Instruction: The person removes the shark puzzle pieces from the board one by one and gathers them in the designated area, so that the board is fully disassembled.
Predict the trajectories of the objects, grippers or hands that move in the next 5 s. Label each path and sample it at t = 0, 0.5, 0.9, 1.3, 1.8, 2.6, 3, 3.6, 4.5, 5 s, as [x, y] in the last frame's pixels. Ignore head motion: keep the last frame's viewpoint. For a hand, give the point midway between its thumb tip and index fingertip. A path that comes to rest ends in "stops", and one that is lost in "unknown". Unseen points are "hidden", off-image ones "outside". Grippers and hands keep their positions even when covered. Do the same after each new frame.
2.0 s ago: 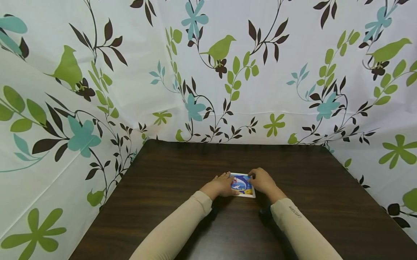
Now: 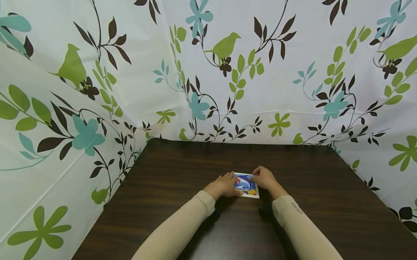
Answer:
blue jigsaw puzzle piece: [251, 177] [251, 177] [251, 177] [251, 176] [251, 176] [251, 175] [253, 175] [277, 175] [317, 185] [322, 188]
right hand: [252, 180] [252, 179] [252, 179] [252, 179] [252, 178] [252, 177] [254, 176] [279, 174] [322, 184] unknown

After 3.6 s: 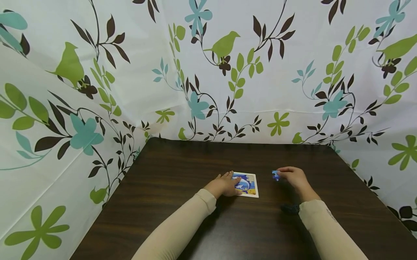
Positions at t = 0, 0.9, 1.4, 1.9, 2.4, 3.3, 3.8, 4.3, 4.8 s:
blue jigsaw puzzle piece: [276, 175] [316, 184] [321, 187] [326, 190] stops
right hand: [278, 173] [321, 183] unknown

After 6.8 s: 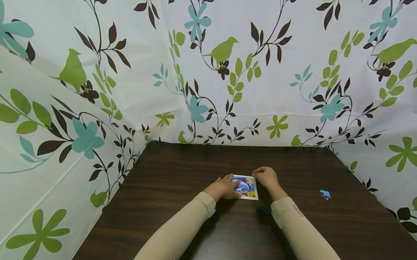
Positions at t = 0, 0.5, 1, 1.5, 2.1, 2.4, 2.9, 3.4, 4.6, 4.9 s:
dark blue and white jigsaw puzzle piece: [243, 180] [243, 180] [243, 179] [243, 180] [243, 180] [243, 180] [243, 179] [244, 177] [260, 175] [265, 175]
right hand: [253, 176] [248, 178] [246, 181] [244, 182] [245, 182] [244, 182] [244, 182] [246, 180] [266, 175] [270, 175]

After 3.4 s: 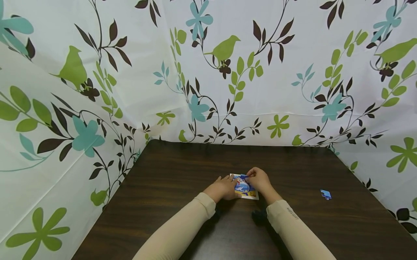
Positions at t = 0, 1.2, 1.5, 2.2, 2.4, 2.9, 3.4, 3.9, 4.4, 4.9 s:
dark blue and white jigsaw puzzle piece: [244, 177] [261, 175] [266, 175] [278, 176] [282, 177] [293, 180] [304, 184] [309, 186] [314, 188] [314, 189]
right hand: [247, 180] [266, 175] [271, 175] [283, 176] [288, 177] [300, 179] [312, 184] [317, 187] [323, 189] [323, 190]

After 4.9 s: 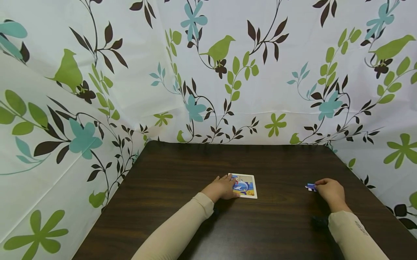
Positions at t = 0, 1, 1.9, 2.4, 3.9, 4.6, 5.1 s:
right hand: [320, 188] [320, 190] [296, 178] [288, 177] [264, 176] [252, 177] [247, 177]

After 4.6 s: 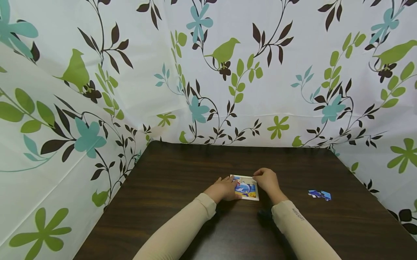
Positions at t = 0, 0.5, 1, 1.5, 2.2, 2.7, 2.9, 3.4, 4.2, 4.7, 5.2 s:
right hand: [254, 179] [249, 179] [244, 179] [240, 180] [238, 183] [238, 183] [239, 183] [238, 183] [237, 180] [238, 179] [245, 176]

